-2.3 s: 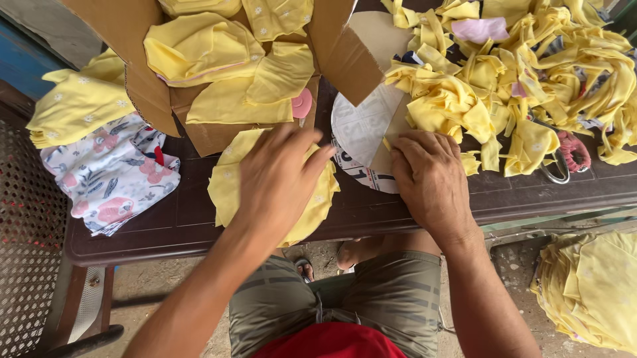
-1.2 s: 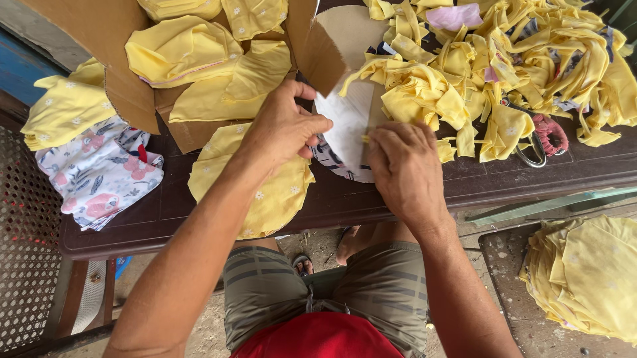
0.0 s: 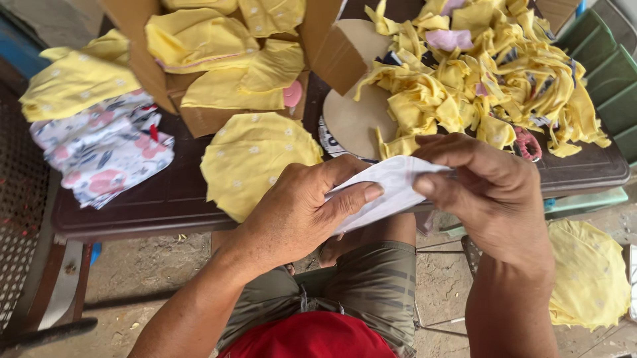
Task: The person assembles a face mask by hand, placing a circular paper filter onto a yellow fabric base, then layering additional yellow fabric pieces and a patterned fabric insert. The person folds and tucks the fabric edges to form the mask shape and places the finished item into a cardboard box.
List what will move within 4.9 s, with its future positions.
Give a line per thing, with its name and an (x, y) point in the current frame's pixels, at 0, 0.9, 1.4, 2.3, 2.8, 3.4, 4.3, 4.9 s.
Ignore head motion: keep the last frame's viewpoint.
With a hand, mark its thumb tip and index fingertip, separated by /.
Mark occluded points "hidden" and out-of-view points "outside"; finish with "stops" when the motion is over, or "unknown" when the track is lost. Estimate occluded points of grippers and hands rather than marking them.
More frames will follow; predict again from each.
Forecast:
round white printed paper: (386, 191) (295, 256) (299, 190) (266, 200) (274, 163) (270, 166) (271, 175) (271, 175)
large rounded yellow fabric piece: (199, 40) (199, 40) (199, 40) (199, 40) (199, 40) (199, 40) (199, 40) (179, 37)
left hand: (377, 192)/(377, 182) (292, 240)/(294, 226) (239, 221)/(240, 218) (213, 187)/(219, 190) (229, 152)/(215, 160) (287, 186)/(255, 139) (197, 50)/(206, 51) (139, 56)/(160, 62)
right hand: (421, 183)/(426, 159) (310, 228)/(313, 217) (342, 169)/(350, 173) (293, 188)/(291, 177) (295, 148)/(299, 142) (287, 180)/(262, 138) (243, 70)/(238, 69) (188, 40)/(186, 32)

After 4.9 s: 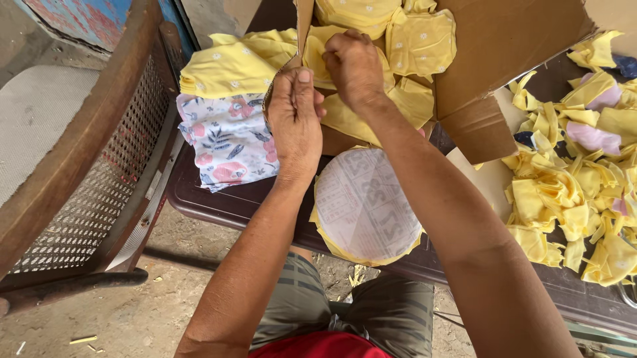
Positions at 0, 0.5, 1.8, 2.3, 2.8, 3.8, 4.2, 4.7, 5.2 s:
large rounded yellow fabric piece: (323, 52) (409, 45) (408, 199) (409, 200) (383, 229) (381, 220) (375, 213) stops
left hand: (304, 72)/(314, 79) (341, 87)/(341, 87) (435, 179)/(424, 159) (389, 185)/(385, 175) (358, 187)/(359, 188) (353, 197)/(340, 180) (380, 249)/(372, 199) (402, 91)/(398, 85) (376, 65)/(366, 81)
right hand: (329, 56)/(332, 49) outside/(431, 7) (447, 191)/(448, 181) (462, 193)/(457, 178) (429, 211)/(425, 209) (434, 192)/(433, 185) (391, 232)/(386, 214) (396, 138)/(395, 129) (395, 116)/(394, 112)

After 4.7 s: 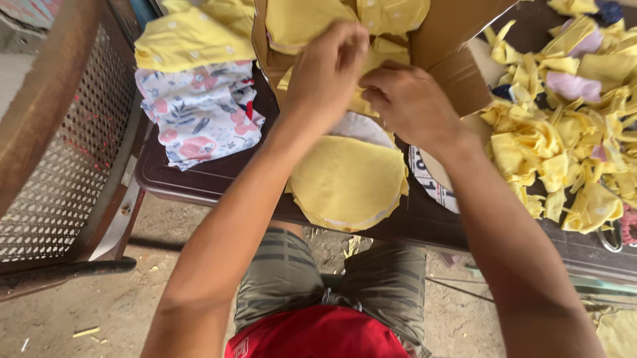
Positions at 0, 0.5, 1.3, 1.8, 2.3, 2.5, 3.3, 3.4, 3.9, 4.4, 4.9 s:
small daisy-print yellow fabric piece: (386, 55) (386, 55) (383, 44) (382, 44) (380, 45) (381, 44) (377, 53) (378, 59) (426, 17) (435, 17) (360, 71)
left hand: (364, 42)/(361, 36) (341, 20)/(333, 40) (345, 32)/(338, 59) (346, 35)/(340, 61) (363, 54)/(363, 66) (362, 61)/(365, 66) (361, 67)/(365, 68) (350, 65)/(351, 68) (323, 53)/(315, 56) (412, 60)/(399, 21) (382, 33)/(375, 34)
right hand: (365, 97)/(365, 87) (366, 75)/(365, 72) (361, 82)/(362, 80) (361, 86)/(362, 81) (374, 68)/(374, 60) (374, 64)/(373, 58) (387, 62)/(384, 60) (402, 52)/(397, 48) (486, 7)/(476, 8) outside (444, 11)/outside

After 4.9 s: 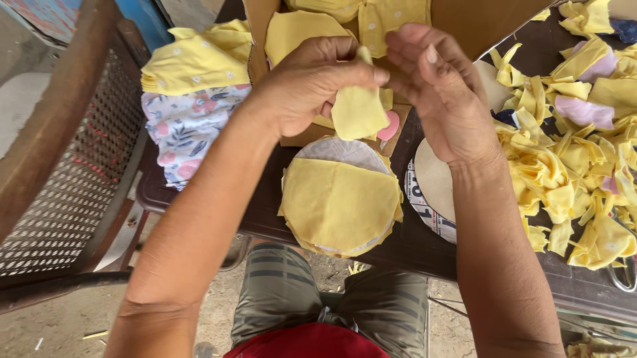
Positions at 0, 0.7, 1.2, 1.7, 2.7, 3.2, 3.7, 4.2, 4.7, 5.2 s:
small daisy-print yellow fabric piece: (358, 104) (360, 164) (350, 171) (340, 166) (365, 166) stops
bunch of yellow fabric scraps: hidden hidden (527, 171) (527, 171) (527, 171) (527, 171) (542, 182) (537, 179) (519, 185) (475, 166)
left hand: (376, 73)/(370, 73) (332, 145)/(327, 153) (327, 146)/(318, 146) (306, 159)/(298, 141) (365, 227)/(351, 161) (418, 72)/(421, 64) (403, 93)/(396, 87) (514, 182)/(503, 154) (514, 182)/(500, 176) (519, 217)/(498, 204)
right hand: (434, 58)/(408, 36) (398, 155)/(394, 157) (375, 161)/(379, 166) (380, 170)/(384, 157) (367, 222)/(366, 175) (482, 207)/(480, 200) (582, 180)/(594, 174) (596, 182)/(596, 162) (556, 190)/(546, 177) (574, 192)/(570, 176)

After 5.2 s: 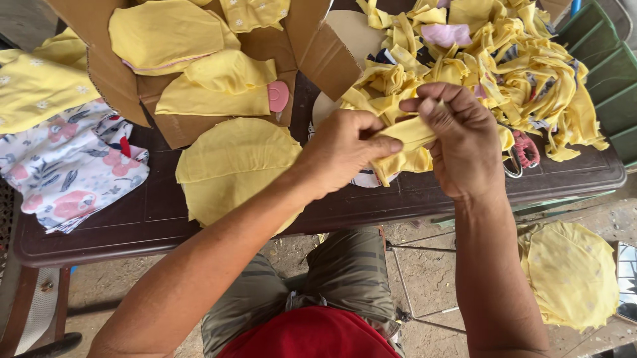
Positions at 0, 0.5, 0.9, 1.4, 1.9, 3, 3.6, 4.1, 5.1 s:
short yellow fabric strip: (406, 134) (334, 141) (341, 153) (342, 160) (341, 167) (286, 141) (289, 161) (285, 159) (274, 153)
yellow fabric strip with daisy: (406, 137) (332, 142) (338, 154) (341, 160) (341, 167) (294, 169) (287, 169) (280, 168) (270, 204)
left hand: (398, 145)/(383, 139) (342, 157)/(339, 144) (330, 177)/(337, 147) (337, 172)/(338, 157) (333, 172)/(334, 164) (269, 131)/(269, 138) (277, 134)/(265, 124) (288, 142)/(284, 111) (270, 215)/(246, 215)
right hand: (428, 107)/(421, 93) (363, 163)/(366, 148) (344, 171)/(350, 150) (352, 176)/(348, 163) (354, 179)/(350, 167) (292, 152)/(284, 136) (299, 175)/(309, 170) (282, 171)/(279, 152) (294, 180)/(296, 170)

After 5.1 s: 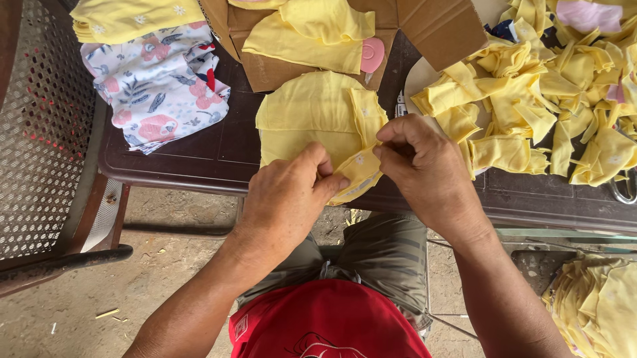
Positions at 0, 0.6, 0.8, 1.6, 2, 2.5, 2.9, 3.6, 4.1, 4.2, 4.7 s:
wide yellow fabric scrap: hidden (471, 122) (464, 120) (544, 112) (495, 137) (336, 161) (289, 164) (306, 185) stops
curved yellow fabric scrap with daisy: hidden hidden hidden hidden hidden hidden hidden (493, 134) (503, 112) (504, 103) (390, 127)
left hand: (348, 181)/(323, 174) (335, 174)/(310, 170) (362, 177)/(341, 172) (415, 185)/(391, 182) (477, 136)/(456, 122) (320, 154)/(320, 152) (272, 146)/(264, 143) (307, 146)/(300, 140) (376, 160)/(365, 154) (387, 162)/(377, 156) (359, 128)/(365, 122)
right hand: (380, 151)/(385, 140) (484, 112)/(485, 106) (472, 127)/(483, 121) (591, 88)/(604, 75) (568, 107)/(582, 89) (388, 173)/(387, 157) (326, 185)/(329, 174) (491, 145)/(493, 126) (533, 115)/(531, 107) (549, 103)/(544, 97) (419, 118)/(414, 106)

